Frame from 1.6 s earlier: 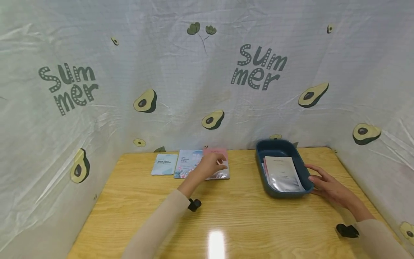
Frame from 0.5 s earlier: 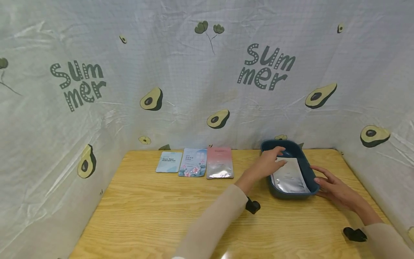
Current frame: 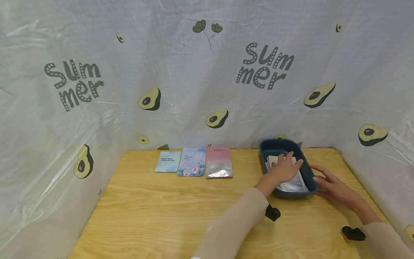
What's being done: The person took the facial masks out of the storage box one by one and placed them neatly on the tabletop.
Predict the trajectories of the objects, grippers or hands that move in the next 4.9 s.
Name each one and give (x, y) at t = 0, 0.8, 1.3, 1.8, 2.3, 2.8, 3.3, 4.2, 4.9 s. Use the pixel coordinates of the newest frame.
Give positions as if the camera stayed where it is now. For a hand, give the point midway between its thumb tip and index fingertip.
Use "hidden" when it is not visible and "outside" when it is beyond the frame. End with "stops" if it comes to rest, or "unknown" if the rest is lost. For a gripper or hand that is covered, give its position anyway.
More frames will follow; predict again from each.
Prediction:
cream and silver facial mask packet: (290, 176) (292, 170) (294, 167) (292, 161) (289, 157) (283, 156) (272, 152) (247, 150) (244, 160)
left hand: (294, 156) (287, 158) (290, 159) (283, 157) (281, 154) (274, 154) (263, 150) (239, 147) (237, 157)

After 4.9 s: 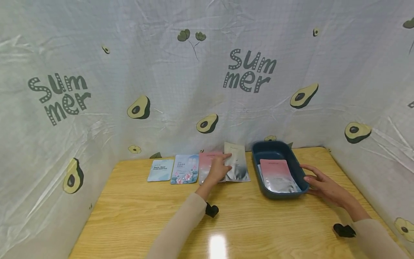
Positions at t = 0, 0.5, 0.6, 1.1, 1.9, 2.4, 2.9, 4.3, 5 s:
left hand: (229, 160) (230, 166) (231, 167) (232, 168) (230, 168) (228, 172) (243, 159) (281, 160) (280, 159)

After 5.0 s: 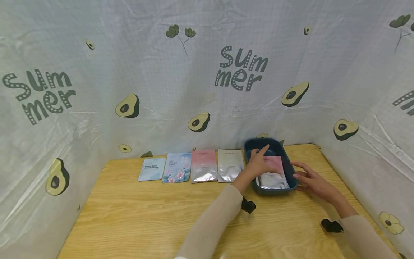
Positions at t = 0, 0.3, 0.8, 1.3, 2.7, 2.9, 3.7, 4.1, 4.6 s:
pink and silver facial mask packet: (274, 173) (273, 172) (275, 174) (277, 170) (249, 164) (240, 165) (213, 172) (193, 179) (157, 197)
left hand: (272, 157) (274, 166) (275, 169) (273, 171) (244, 163) (235, 163) (209, 170) (189, 178) (154, 194)

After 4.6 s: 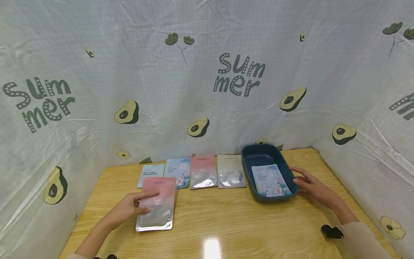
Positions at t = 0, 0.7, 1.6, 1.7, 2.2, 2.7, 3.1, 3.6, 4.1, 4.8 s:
pink and silver facial mask packet: (157, 204) (139, 205) (142, 208) stops
left hand: (153, 201) (136, 203) (140, 209) (139, 207) (139, 199) (156, 187) (168, 185) (177, 186) (192, 181) (214, 175)

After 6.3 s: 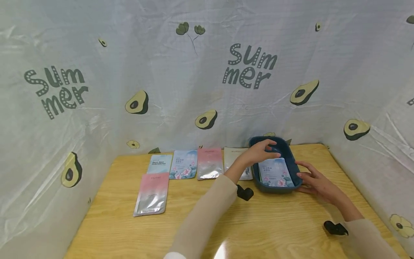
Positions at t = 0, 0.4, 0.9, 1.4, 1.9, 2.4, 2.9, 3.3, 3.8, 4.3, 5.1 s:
blue floral facial mask packet: (275, 173) (275, 173) (275, 173) (276, 174) (278, 171) (279, 163) (277, 153) (262, 154) (244, 158) (226, 164) (203, 173)
left hand: (276, 149) (281, 158) (273, 154) (269, 158) (274, 161) (276, 162) (272, 153) (258, 153) (240, 157) (222, 163) (199, 172)

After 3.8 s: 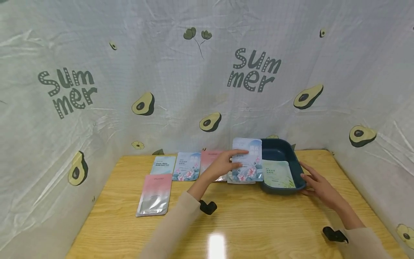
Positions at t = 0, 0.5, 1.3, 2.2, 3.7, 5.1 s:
blue floral facial mask packet: (247, 160) (229, 166) (206, 174) (186, 185) (184, 191) (188, 195)
left hand: (243, 159) (226, 165) (202, 173) (182, 184) (180, 193) (229, 170)

